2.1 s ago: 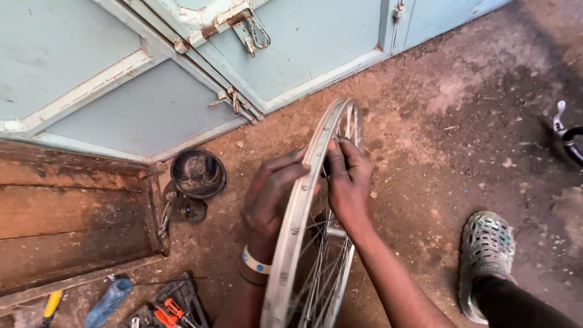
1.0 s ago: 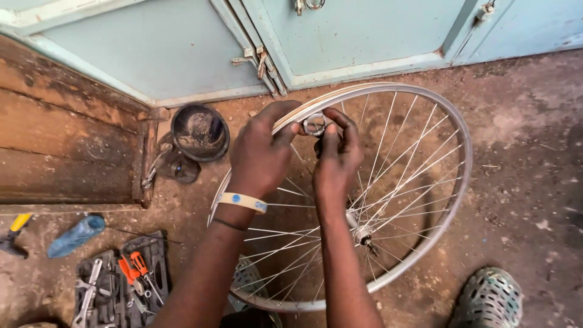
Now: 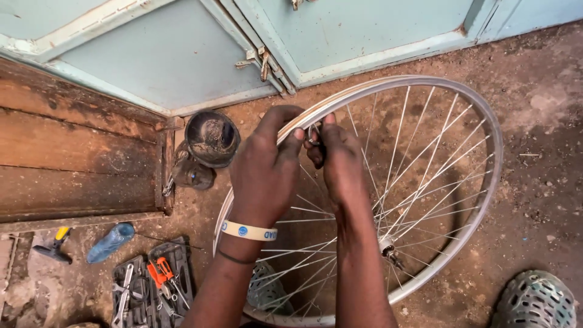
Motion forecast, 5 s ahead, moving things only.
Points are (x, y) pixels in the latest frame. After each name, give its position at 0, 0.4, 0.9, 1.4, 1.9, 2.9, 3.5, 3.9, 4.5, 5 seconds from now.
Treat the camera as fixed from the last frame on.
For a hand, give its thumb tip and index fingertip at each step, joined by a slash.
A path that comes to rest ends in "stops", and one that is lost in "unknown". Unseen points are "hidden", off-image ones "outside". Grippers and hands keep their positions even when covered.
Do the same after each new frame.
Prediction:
silver spoked bicycle wheel without tire: (366, 210) (372, 207) (373, 209) (376, 206) (376, 208) (376, 207) (376, 206) (380, 206) (378, 208) (375, 212)
round metal spoke wrench: (314, 134) (319, 131) (324, 132) (321, 132) (317, 135) (319, 138) (307, 138) (308, 137) (348, 142) (350, 116)
left hand: (296, 131)/(301, 110) (296, 129)/(300, 112) (304, 131)/(310, 110) (297, 133)/(302, 115) (306, 130)/(306, 116) (298, 130)/(297, 120) (297, 130)/(298, 122) (301, 129)/(301, 122) (300, 130)/(296, 123) (303, 134)/(298, 129)
right hand: (333, 117)/(310, 143) (306, 138)/(329, 118) (341, 121)/(322, 123) (310, 133)/(320, 114) (333, 122)/(319, 125) (312, 138)/(324, 120) (328, 116)/(301, 147) (319, 119)/(302, 151) (351, 150)/(346, 149) (339, 130)/(346, 128)

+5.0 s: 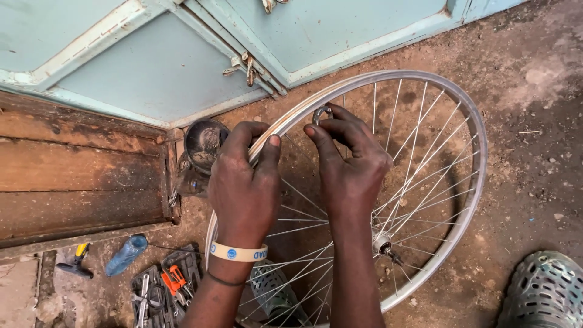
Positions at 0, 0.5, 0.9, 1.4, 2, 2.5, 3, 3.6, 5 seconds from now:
silver spoked bicycle wheel without tire: (353, 210) (355, 210) (354, 210) (356, 210) (367, 208) stops
round metal spoke wrench: (322, 116) (322, 119) (323, 119) (325, 122) stops
right hand: (313, 131)/(319, 128) (316, 134)/(318, 124) (318, 132)/(323, 120) (322, 134)/(328, 119) (315, 124)/(339, 104) (346, 121)/(345, 113) (347, 120)/(324, 132) (350, 125)/(345, 115) (341, 127)/(329, 122)

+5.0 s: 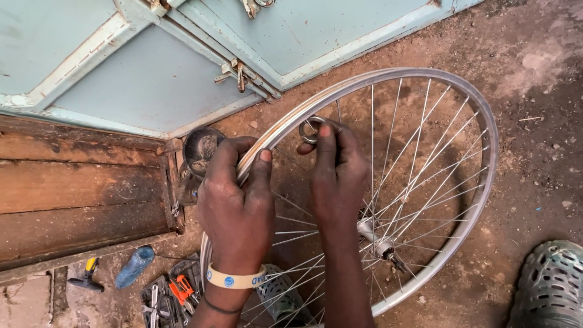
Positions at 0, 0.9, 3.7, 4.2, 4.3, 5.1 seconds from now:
silver spoked bicycle wheel without tire: (357, 212) (360, 212) (98, 255) outside outside (247, 277)
round metal spoke wrench: (312, 130) hidden (256, 142) (213, 320) (224, 327) (298, 312)
left hand: (263, 155)/(257, 148) (267, 156)/(261, 149) (87, 263)/(85, 250) (35, 301)/(76, 237) (57, 294)/(94, 227) (202, 209)/(202, 181)
right hand: (325, 131)/(314, 126) (314, 128)/(313, 125) (254, 147)/(260, 136) outside/(236, 293) outside/(250, 300) outside/(318, 281)

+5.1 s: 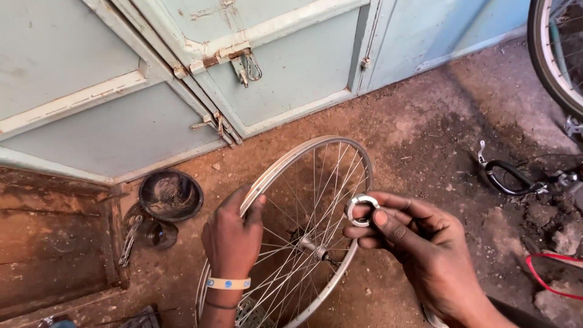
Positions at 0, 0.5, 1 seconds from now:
silver spoked bicycle wheel without tire: (293, 241) (290, 244) (307, 229)
round metal spoke wrench: (363, 210) (349, 223) (319, 186)
right hand: (378, 220)/(366, 198) (348, 223)/(346, 210) (319, 186)/(323, 176)

